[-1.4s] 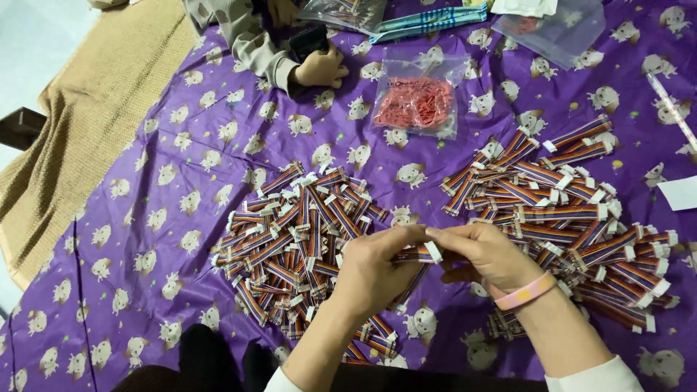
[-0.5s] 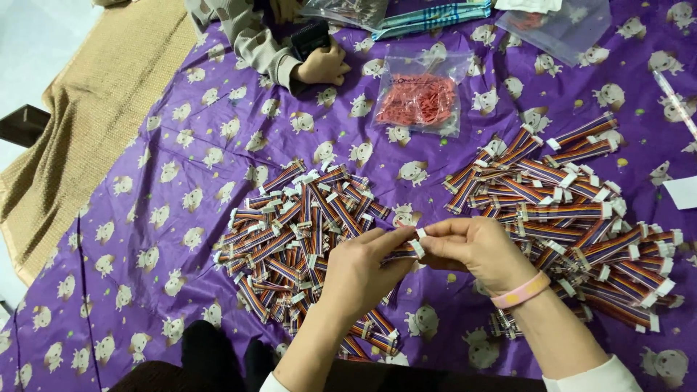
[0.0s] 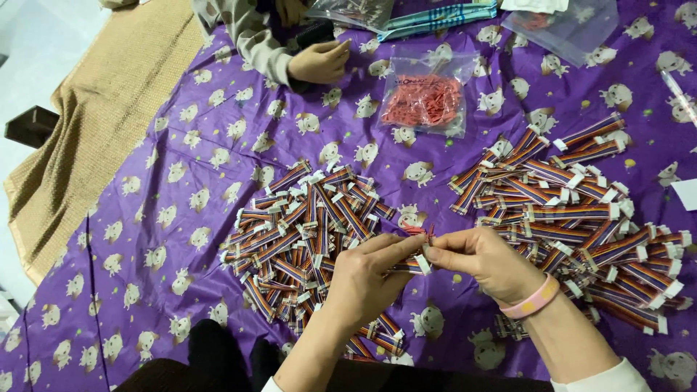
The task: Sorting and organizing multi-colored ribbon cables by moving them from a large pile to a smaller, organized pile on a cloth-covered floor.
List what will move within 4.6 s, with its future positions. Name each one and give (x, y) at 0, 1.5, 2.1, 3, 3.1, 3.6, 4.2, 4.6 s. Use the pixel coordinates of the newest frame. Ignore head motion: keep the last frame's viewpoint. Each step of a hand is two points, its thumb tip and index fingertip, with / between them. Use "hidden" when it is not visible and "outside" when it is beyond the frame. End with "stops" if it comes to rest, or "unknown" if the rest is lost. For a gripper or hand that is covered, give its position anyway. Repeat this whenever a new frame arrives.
striped ribbon cable: (408, 265) (577, 145) stops
striped ribbon cable: hidden (410, 256) (425, 211) (416, 247) (410, 248) (415, 261) (403, 257) (411, 260)
striped ribbon cable: hidden hidden (456, 263) (425, 275) (437, 252) (423, 253) (416, 253) (419, 258)
left hand: (404, 273)/(422, 237) (423, 271)/(411, 266) (422, 222)/(410, 218) (426, 259)/(429, 233) (420, 260)/(423, 239) (417, 263)/(428, 238) (418, 261)/(419, 246) (431, 268)/(426, 253)
right hand: (430, 257)/(426, 266) (498, 208)/(497, 199) (474, 237)/(458, 226) (441, 242)/(436, 238) (445, 237)/(437, 231) (441, 248)/(433, 250) (438, 254)/(426, 254) (437, 262)/(423, 259)

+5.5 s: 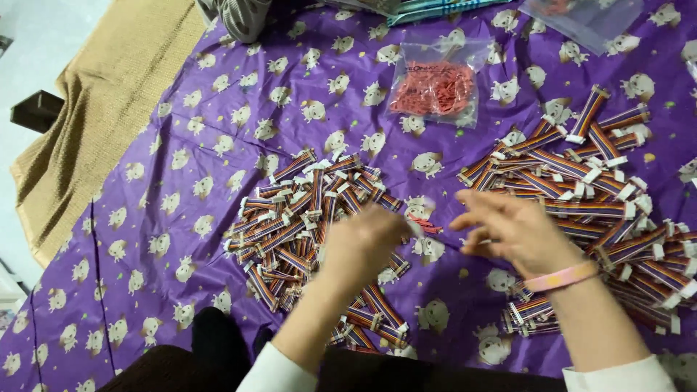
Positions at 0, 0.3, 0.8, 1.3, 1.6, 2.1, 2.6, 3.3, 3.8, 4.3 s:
striped ribbon cable: (405, 225) (426, 209) (428, 205) (415, 195) (401, 193) (411, 207) (408, 216) (413, 255) (408, 259) (417, 259)
striped ribbon cable: hidden (458, 262) (452, 265) (448, 265) (434, 264) (429, 267) (435, 280) (427, 261) (427, 254) (425, 259)
left hand: (415, 234)/(423, 238) (432, 222)/(429, 212) (429, 222)/(428, 211) (424, 205)/(417, 205) (419, 203)/(417, 213) (425, 215)/(428, 225) (420, 220)/(431, 230) (422, 269)/(431, 237) (420, 268)/(431, 235) (431, 273)/(430, 253)
right hand: (463, 211)/(448, 202) (475, 249)/(471, 239) (469, 243)/(466, 235) (464, 234)/(460, 234) (451, 232)/(447, 234) (448, 232)/(444, 240) (443, 236)/(437, 243) (444, 246)/(441, 231) (441, 256)/(432, 259) (443, 267)/(428, 262)

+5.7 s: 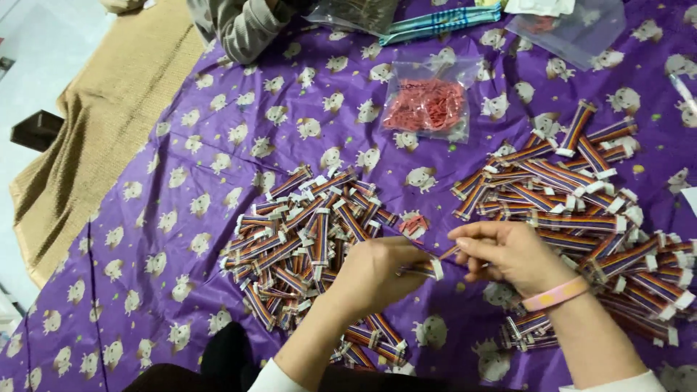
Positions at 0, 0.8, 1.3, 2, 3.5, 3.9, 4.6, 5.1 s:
striped ribbon cable: (419, 269) (416, 214) (432, 258) (412, 269) (415, 276) (562, 218) hidden hidden
striped ribbon cable: (448, 253) (435, 261) (457, 271) (445, 276) (422, 276) hidden hidden hidden
left hand: (422, 271)/(428, 261) (429, 230)/(422, 225) (422, 267)/(436, 241) (412, 286)/(418, 255) (429, 283)/(427, 280) (364, 232)/(347, 240) (412, 222)/(409, 224) (415, 217)/(405, 219)
right hand: (464, 243)/(459, 236) (456, 248)/(457, 244) (455, 246)/(444, 245) (439, 261)/(435, 262) (441, 276)/(431, 282) (602, 209)/(621, 198) (462, 257)/(456, 259) (465, 248)/(459, 253)

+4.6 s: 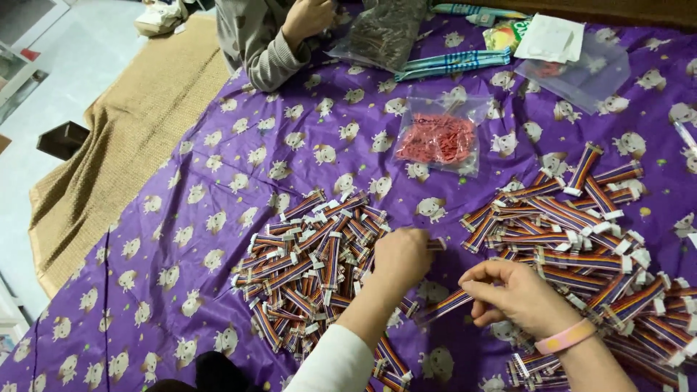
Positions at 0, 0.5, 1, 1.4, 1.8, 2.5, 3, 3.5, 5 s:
striped ribbon cable: (433, 245) (425, 235) (431, 265) (432, 284) (429, 290) (417, 298) (568, 238) hidden hidden
striped ribbon cable: (444, 306) (446, 296) (460, 278) (453, 282) (445, 287) (426, 299) (568, 239) hidden hidden
left hand: (420, 249)/(417, 251) (423, 245)/(414, 246) (425, 280)/(429, 269) (422, 301)/(423, 277) (422, 305)/(428, 275) (431, 310)/(428, 298) (349, 263)/(332, 261) (432, 320)/(423, 315) (416, 307)/(420, 288)
right hand: (468, 287)/(462, 288) (470, 278)/(465, 283) (471, 267)/(461, 266) (467, 278)/(455, 259) (452, 288)/(443, 294) (439, 304)/(428, 303) (623, 242)/(624, 239) (455, 295)/(444, 291) (458, 288)/(448, 265)

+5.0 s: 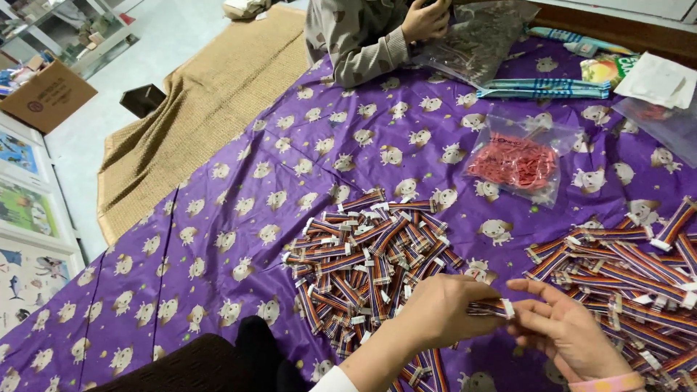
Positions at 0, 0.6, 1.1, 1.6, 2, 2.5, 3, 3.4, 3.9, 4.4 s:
striped ribbon cable: (489, 309) (483, 306) (481, 314) (509, 315) (553, 303) (621, 285) stops
striped ribbon cable: hidden hidden hidden hidden (414, 228) (482, 261) (489, 260) (506, 294) (485, 309) (484, 311)
striped ribbon cable: hidden hidden hidden hidden hidden (489, 321) (488, 311) (509, 308) (505, 310) (500, 312)
left hand: (490, 321)/(495, 303) (487, 319)/(498, 293) (492, 327)/(489, 312) (456, 281)/(445, 273) (421, 254)/(425, 248) (484, 270)/(462, 265) (503, 285)/(504, 281) (503, 309)/(514, 292) (494, 318)/(505, 295) (502, 320)/(504, 307)
right hand: (523, 311)/(512, 285) (510, 308)/(501, 313) (497, 319)/(485, 321) (577, 304)/(569, 315) (587, 283)/(576, 280) (514, 305)/(518, 318) (516, 300)/(505, 292) (521, 300)/(503, 297) (509, 309)/(499, 312) (512, 313)/(499, 315)

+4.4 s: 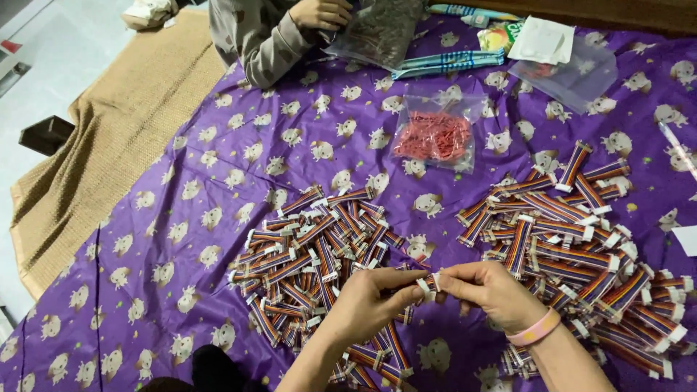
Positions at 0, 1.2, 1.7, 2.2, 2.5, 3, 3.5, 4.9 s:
striped ribbon cable: hidden (357, 189) (404, 231) (409, 233) (399, 222) (417, 247) (414, 265) (416, 288)
striped ribbon cable: hidden hidden (429, 225) (471, 213) (459, 230) (433, 265) (431, 285) (426, 287)
left hand: (422, 293)/(425, 280) (373, 201)/(376, 202) (419, 230)/(425, 232) (430, 245)/(396, 245) (411, 235)/(415, 240) (430, 262)/(434, 260) (425, 285)/(422, 265) (427, 298)/(425, 285)
right hand: (438, 283)/(428, 287) (506, 238)/(497, 228) (462, 244)/(462, 235) (501, 231)/(495, 220) (477, 239)/(474, 228) (444, 264)/(434, 261) (446, 274)/(431, 250) (435, 289)/(423, 291)

